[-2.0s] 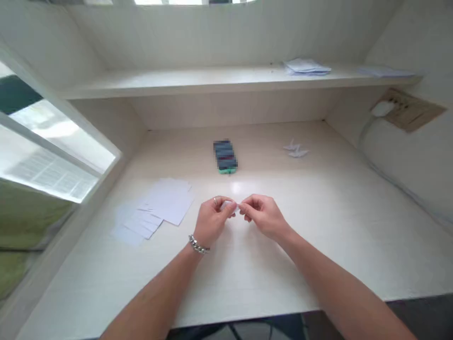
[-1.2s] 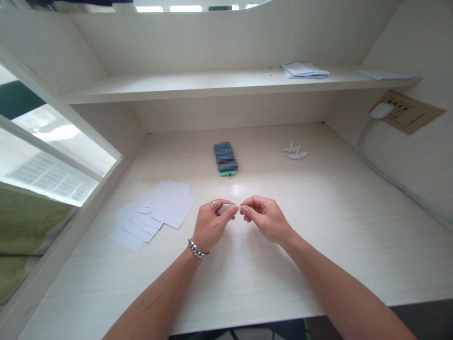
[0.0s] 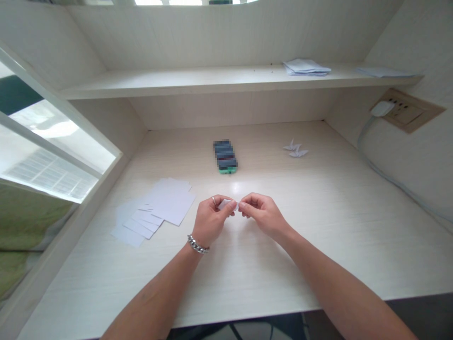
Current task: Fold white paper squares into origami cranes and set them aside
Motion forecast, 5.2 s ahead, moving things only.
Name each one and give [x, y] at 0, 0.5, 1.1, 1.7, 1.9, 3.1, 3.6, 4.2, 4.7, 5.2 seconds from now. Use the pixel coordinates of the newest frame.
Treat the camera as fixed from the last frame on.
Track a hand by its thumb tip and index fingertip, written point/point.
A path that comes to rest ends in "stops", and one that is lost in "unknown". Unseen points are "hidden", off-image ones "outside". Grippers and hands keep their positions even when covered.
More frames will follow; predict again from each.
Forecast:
partly folded white origami paper: [234, 205] [240, 220] [246, 213] [244, 213] [242, 207] [242, 207] [239, 200] [237, 200] [240, 204] [242, 206]
left hand: [237, 203]/[236, 207] [241, 213]/[242, 220] [235, 212]/[238, 216] [242, 210]/[241, 212] [243, 210]/[240, 212] [241, 211]/[244, 205] [237, 203]/[237, 208] [235, 199]/[233, 205] [241, 204]/[237, 210] [245, 211]/[243, 208]
right hand: [239, 205]/[241, 211] [244, 210]/[245, 215] [252, 203]/[253, 207] [247, 203]/[249, 207] [249, 196]/[247, 204] [246, 193]/[243, 207] [238, 207]/[239, 189] [241, 199]/[240, 208] [245, 197]/[245, 202] [249, 200]/[245, 204]

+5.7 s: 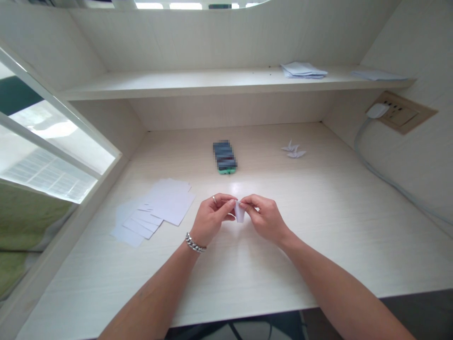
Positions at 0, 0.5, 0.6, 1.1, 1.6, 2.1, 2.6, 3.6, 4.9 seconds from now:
partly folded white origami paper: [239, 211] [240, 210] [240, 209] [241, 220] [241, 216] [236, 214] [236, 214] [232, 207] [231, 208]
left hand: [237, 202]/[237, 203] [235, 201]/[234, 203] [233, 201]/[232, 202] [239, 220]/[237, 214] [238, 214]/[241, 208] [240, 211]/[238, 206] [230, 209]/[236, 203] [238, 212]/[235, 199] [240, 206]/[241, 202]
right hand: [243, 205]/[238, 209] [245, 203]/[239, 204] [245, 202]/[239, 203] [240, 210]/[235, 210] [241, 203]/[241, 201] [242, 201]/[237, 205] [241, 208]/[238, 204] [242, 203]/[241, 199] [240, 203]/[235, 198]

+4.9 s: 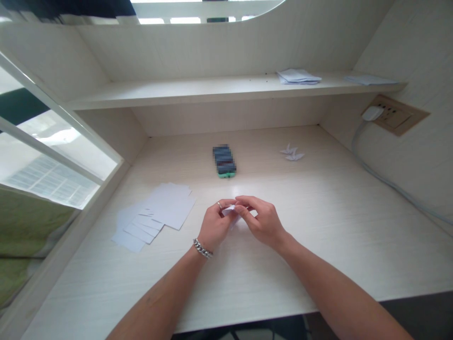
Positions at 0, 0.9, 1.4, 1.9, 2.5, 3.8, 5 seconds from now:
partly folded white origami paper: [231, 211] [232, 211] [232, 213] [235, 215] [237, 216] [239, 225] [239, 229]
left hand: [240, 209]/[241, 205] [237, 210]/[237, 201] [235, 213]/[239, 203] [235, 214]/[240, 203] [240, 212]/[243, 206] [241, 221]/[240, 229] [241, 226]/[239, 234]
right hand: [239, 206]/[234, 201] [239, 208]/[234, 206] [238, 213]/[235, 208] [240, 213]/[236, 208] [241, 213]/[237, 210] [241, 212]/[237, 212] [239, 220]/[240, 220]

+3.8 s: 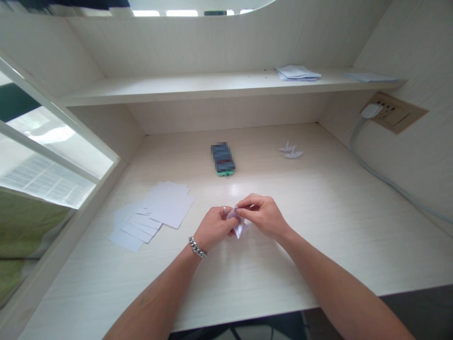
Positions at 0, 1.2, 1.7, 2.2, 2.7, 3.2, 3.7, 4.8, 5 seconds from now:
partly folded white origami paper: [238, 224] [237, 228] [238, 225] [234, 211] [234, 212] [237, 213] [236, 212] [240, 209] [241, 208]
left hand: [240, 219]/[238, 228] [239, 225]/[237, 233] [240, 220]/[237, 228] [235, 211]/[237, 202] [237, 212]/[238, 208] [239, 207]/[239, 208] [238, 204]/[236, 209] [237, 207]/[239, 204] [239, 208]/[240, 206]

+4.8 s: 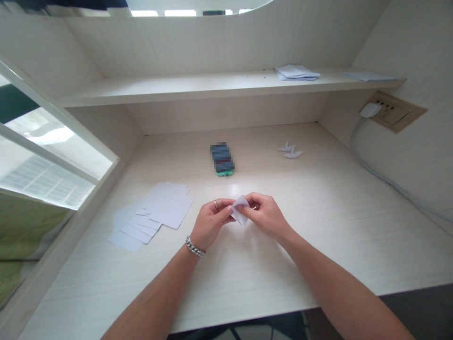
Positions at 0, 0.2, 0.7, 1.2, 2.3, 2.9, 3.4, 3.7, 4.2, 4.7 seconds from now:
partly folded white origami paper: [240, 210] [241, 209] [241, 209] [239, 208] [236, 213] [241, 222] stops
left hand: [237, 208]/[238, 204] [238, 208]/[240, 206] [238, 207]/[239, 207] [237, 206]/[237, 206] [238, 208]/[237, 209] [244, 213]/[242, 217] [241, 216]/[239, 219] [240, 217]/[239, 219] stops
right hand: [238, 207]/[238, 209] [240, 207]/[239, 209] [239, 206]/[238, 209] [240, 206]/[234, 203] [237, 207]/[235, 210] [238, 209]/[237, 210] [239, 205]/[238, 206] [243, 197]/[240, 202] [240, 201]/[240, 211] [240, 203]/[240, 210]

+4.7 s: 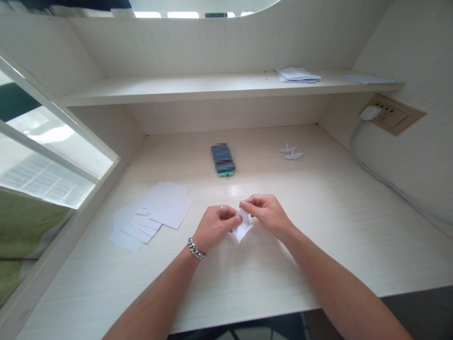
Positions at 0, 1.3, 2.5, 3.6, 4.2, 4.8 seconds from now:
partly folded white origami paper: [242, 225] [238, 206] [236, 213] [238, 205] [237, 210] [237, 210]
left hand: [243, 219]/[242, 223] [247, 220]/[241, 207] [232, 210]/[234, 208] [234, 206]/[231, 208] [234, 207]/[233, 211] [234, 208]/[231, 212]
right hand: [241, 203]/[241, 211] [240, 201]/[242, 201] [240, 207]/[236, 205] [236, 211]/[238, 202] [238, 206]/[239, 211] [240, 206]/[235, 210]

